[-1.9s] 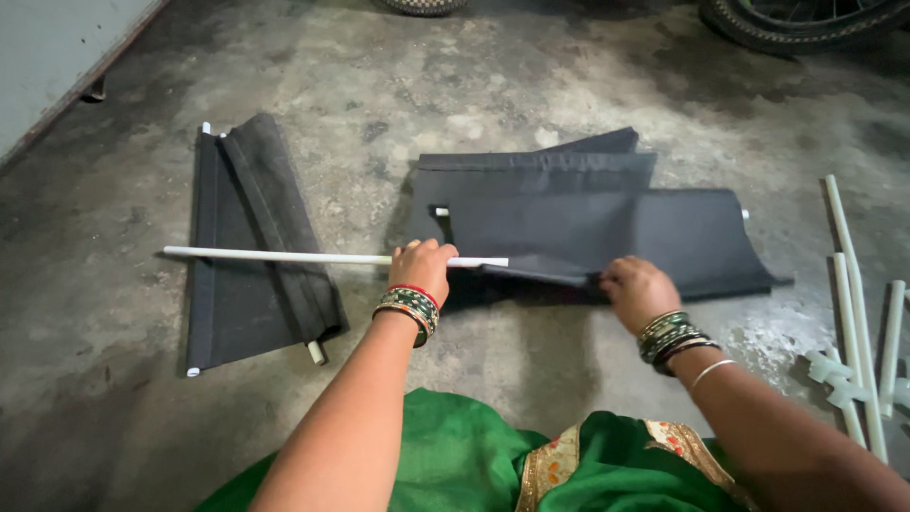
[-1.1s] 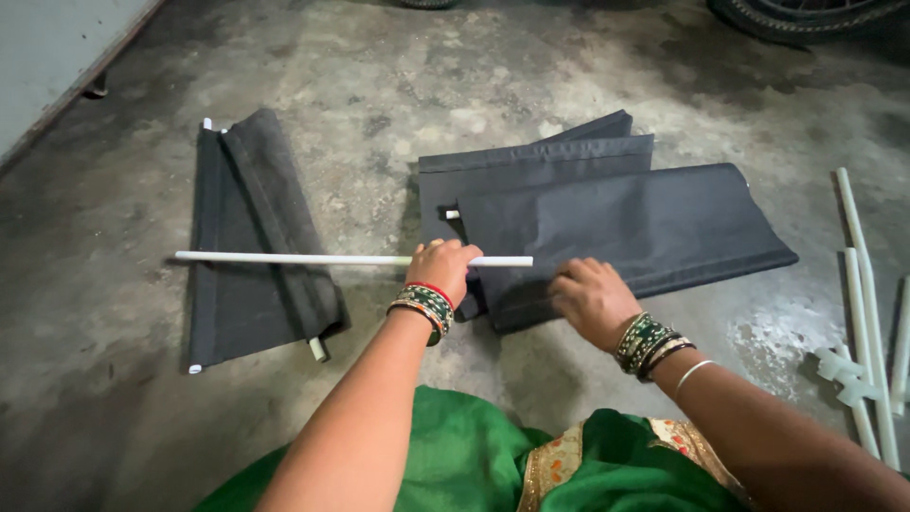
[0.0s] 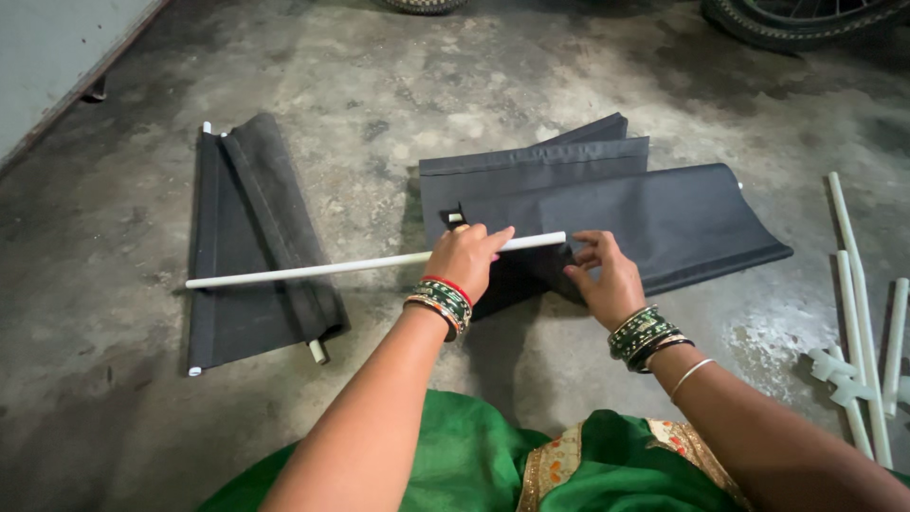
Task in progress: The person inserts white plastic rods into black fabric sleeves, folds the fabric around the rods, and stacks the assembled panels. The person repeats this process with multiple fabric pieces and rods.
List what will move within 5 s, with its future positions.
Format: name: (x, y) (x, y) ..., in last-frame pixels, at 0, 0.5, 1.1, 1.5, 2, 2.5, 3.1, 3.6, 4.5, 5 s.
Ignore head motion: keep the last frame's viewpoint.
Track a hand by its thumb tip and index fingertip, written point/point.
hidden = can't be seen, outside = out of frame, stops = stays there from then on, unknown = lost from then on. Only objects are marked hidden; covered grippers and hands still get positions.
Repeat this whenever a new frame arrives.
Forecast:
white plastic rod: (377, 262) (351, 254) (348, 217) (364, 201) (364, 237) (400, 246) (473, 241) (531, 265) (533, 246) (537, 250)
black fabric panel with rod: (626, 228) (626, 229) (629, 231) (628, 225) (630, 218) (634, 211) (661, 206) (691, 226) (697, 258) (693, 265)
left hand: (489, 248)/(509, 232) (484, 257)/(509, 247) (499, 263)/(516, 262) (514, 269)/(528, 270) (513, 266)/(524, 265) (478, 258)/(474, 250) (482, 246)/(471, 243) (538, 262)/(517, 272) (485, 237)/(475, 242) (530, 245)/(525, 244)
right hand: (569, 269)/(582, 236) (572, 265)/(573, 248) (568, 274)/(573, 267) (568, 279)/(560, 275) (566, 281)/(563, 262) (587, 264)/(584, 252) (602, 256)/(594, 243) (570, 269)/(558, 250) (586, 255)/(579, 241) (567, 263)/(560, 245)

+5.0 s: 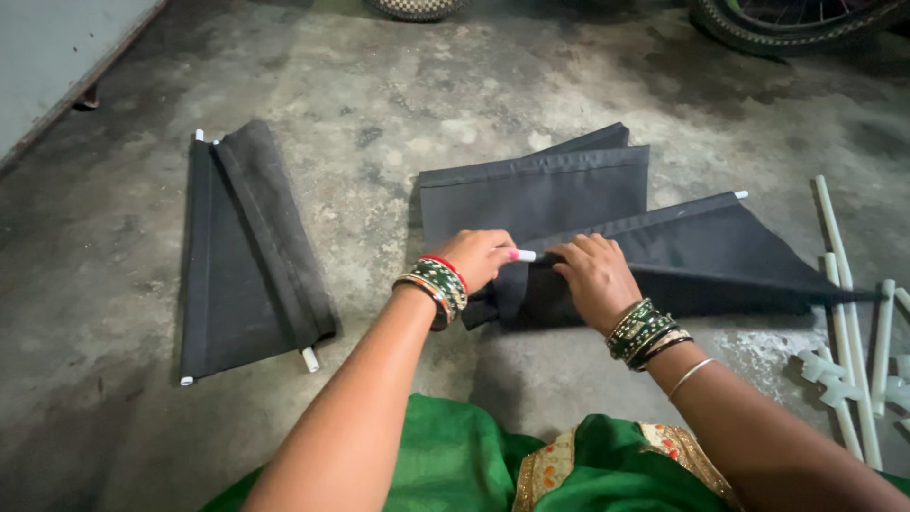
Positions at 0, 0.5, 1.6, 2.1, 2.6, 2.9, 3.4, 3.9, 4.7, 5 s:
white plastic rod: (526, 256) hidden (871, 301) (854, 248) (778, 250) (771, 266) (748, 208) (759, 223) hidden hidden
black fabric panel with rod: (682, 267) (668, 264) (634, 263) (616, 229) (594, 222) (591, 227) (590, 220) (608, 233) (343, 120) (243, 167)
left hand: (519, 251)/(514, 251) (528, 242)/(516, 244) (467, 255)/(458, 228) (475, 260)/(476, 231) (462, 260)/(463, 236) (461, 256)/(462, 245) (467, 259)/(463, 239) (471, 269)/(471, 222) (287, 244)/(286, 240) (258, 272)/(242, 271)
right hand: (557, 268)/(550, 251) (550, 267)/(559, 241) (630, 271)/(636, 254) (627, 250)/(626, 236) (601, 260)/(592, 200) (577, 270)/(562, 213) (581, 238)/(563, 188) (580, 255)/(565, 228) (396, 252)/(376, 214) (377, 264)/(355, 228)

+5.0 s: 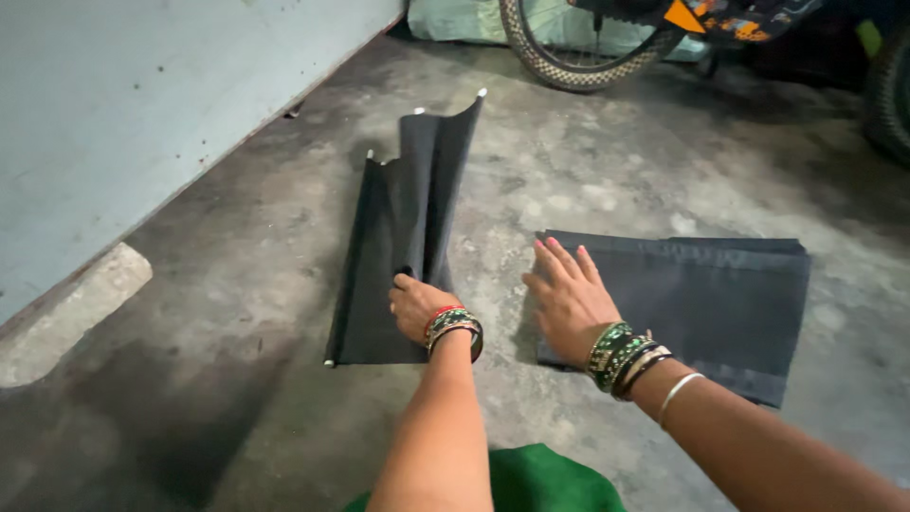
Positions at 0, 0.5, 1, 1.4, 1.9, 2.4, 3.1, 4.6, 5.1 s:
black fabric panel with rod: (429, 199) (371, 237) (375, 246) stops
black fabric panel: (675, 313) (675, 313) (680, 316) (713, 295) (870, 195) (886, 350) (868, 252) (669, 311) (650, 327)
black fabric panel: (761, 245) (761, 245) (761, 245) (761, 245) (616, 298) (635, 295) (622, 303) (714, 247) (714, 247)
left hand: (420, 291)/(408, 286) (406, 308)/(388, 304) (590, 352)/(578, 317) (688, 280)/(668, 258) (693, 385)/(666, 312) (587, 376)/(582, 334) (603, 397)/(600, 350) (562, 323)/(561, 314) (859, 412)/(886, 384)
right hand: (540, 312)/(527, 274) (578, 339)/(571, 303) (640, 393)/(640, 347) (679, 328)/(680, 309) (909, 270)/(871, 248) outside outside (868, 419)/(841, 412) outside

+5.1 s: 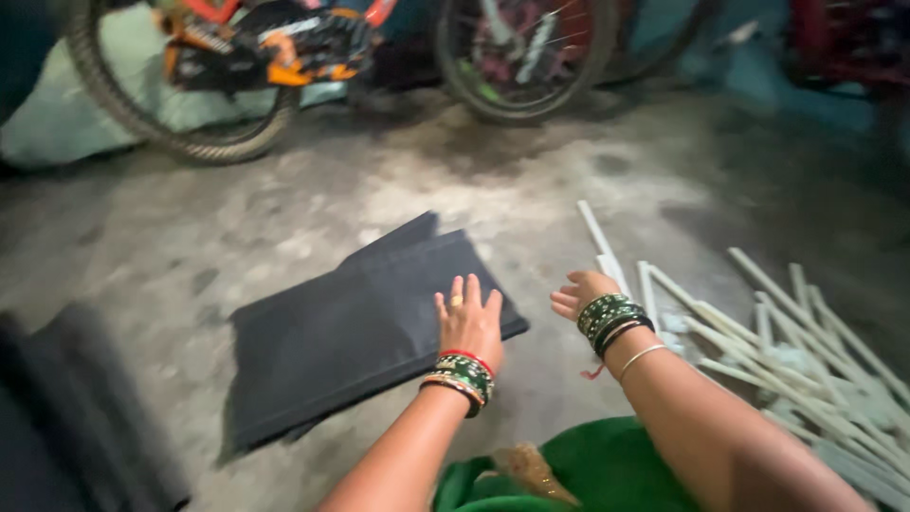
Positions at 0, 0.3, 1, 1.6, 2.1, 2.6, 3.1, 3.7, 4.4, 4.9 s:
black fabric panel: (370, 341) (370, 341) (370, 341) (370, 341) (370, 341) (370, 341) (370, 341) (370, 341) (370, 341) (417, 303)
white plastic rod: hidden hidden hidden hidden (881, 338) (810, 336) (415, 315) (303, 310) (252, 336) (161, 366)
white plastic rod: hidden hidden (904, 334) (902, 340) (869, 287) (599, 271) (259, 358) (68, 440) (76, 436) (76, 436)
left hand: (487, 324)/(493, 295) (635, 306)/(641, 283) (832, 371)/(828, 360) (816, 363)/(812, 354) (802, 358)/(807, 338) (663, 297)/(673, 280) (336, 327)/(342, 320) (134, 407)/(139, 395) (273, 340)/(263, 332) (193, 347)/(207, 354)
right hand: (587, 270)/(572, 271) (731, 285)/(729, 284) outside (893, 438)/outside (903, 389)/outside (716, 320)/(735, 307) (558, 312)/(566, 296) (453, 315)/(468, 314) (417, 336)/(424, 335) (435, 376)/(425, 367)

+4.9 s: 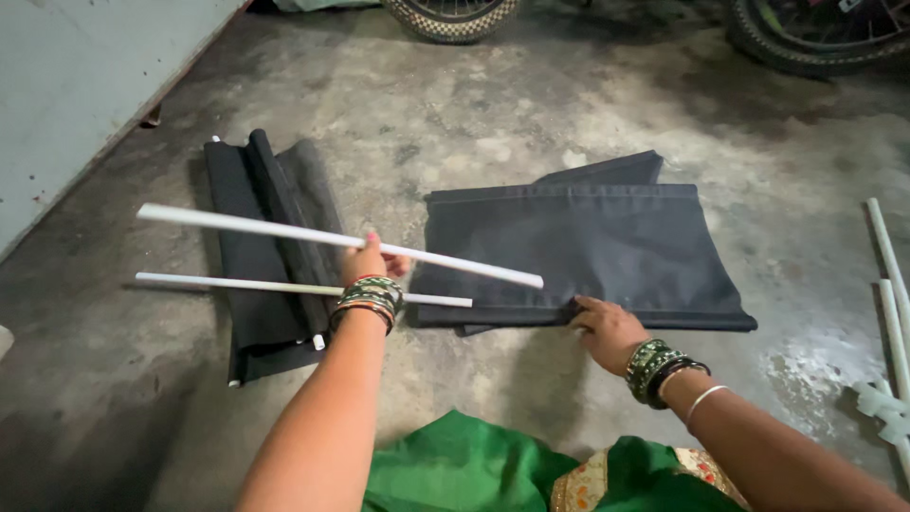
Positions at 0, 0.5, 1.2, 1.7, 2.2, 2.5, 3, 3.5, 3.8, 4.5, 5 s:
black fabric panel: (580, 256) (636, 251) (654, 240) (654, 233) (657, 232) (659, 232) (672, 254) (675, 264) (689, 278) (673, 281) (666, 282)
white plastic rod: (341, 242) (315, 242) (360, 246) (354, 241) (362, 250) (371, 249) (408, 263) (430, 249) (465, 255) (498, 267) (492, 288)
left hand: (369, 233)/(377, 243) (366, 241)/(371, 248) (387, 244)/(393, 255) (396, 246)/(400, 252) (407, 250)/(408, 256) (423, 251)/(424, 257) (483, 271)/(485, 278) (473, 245)/(475, 251) (448, 237)/(448, 239) (476, 247)/(473, 252) (488, 269)/(487, 268)
right hand: (585, 339)/(574, 325) (666, 309)/(672, 296) (568, 316)/(573, 308) (561, 314)/(563, 304) (563, 310)/(566, 300) (567, 304)/(569, 296) (555, 296)/(554, 293) (572, 292)/(569, 274) (566, 292)/(562, 271) (553, 293)/(550, 271) (537, 305)/(532, 285)

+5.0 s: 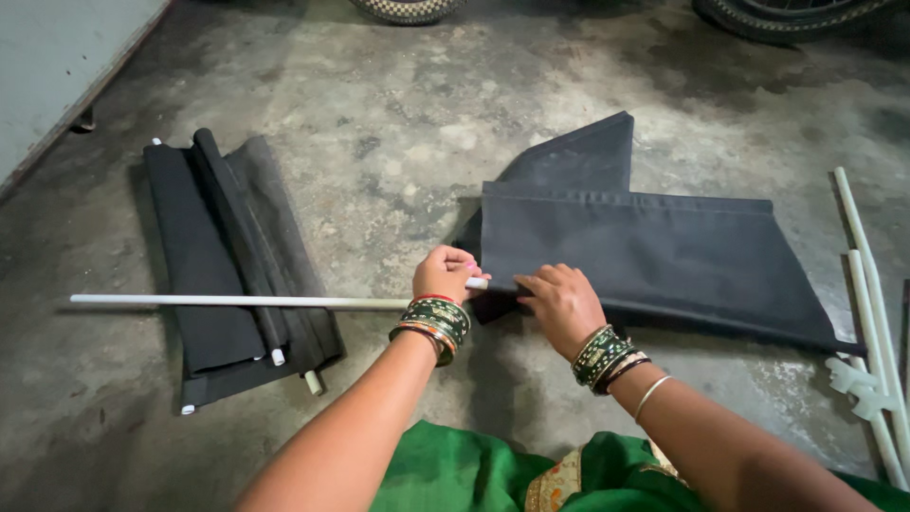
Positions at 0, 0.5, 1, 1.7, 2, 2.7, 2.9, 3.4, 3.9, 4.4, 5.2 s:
black fabric panel: (657, 267) (658, 268) (668, 271) (674, 321) (663, 318) (650, 311) (645, 311) stops
white plastic rod: (476, 283) (482, 303) (491, 322) (503, 423) stops
white plastic rod: (253, 302) (253, 302) (251, 291) (268, 275) (265, 267) (271, 272) (270, 271) (256, 248) (230, 259) (225, 252) (287, 255)
left hand: (471, 262)/(470, 261) (490, 287)/(485, 284) (414, 301)/(418, 295) (431, 258)/(453, 244) (438, 248)/(447, 245) (460, 240)/(470, 236) (462, 241)/(472, 234) (463, 242)/(473, 237) (454, 240)/(463, 239) (458, 240)/(468, 236) (464, 240)/(462, 227)
right hand: (523, 300)/(517, 280) (517, 320)/(511, 300) (528, 338)/(531, 316) (543, 274)/(537, 250) (521, 249)/(494, 226) (509, 240)/(504, 227) (503, 240)/(499, 225) (506, 243)/(501, 229) (505, 241)/(499, 230) (505, 243)/(499, 231) (503, 234)/(502, 225)

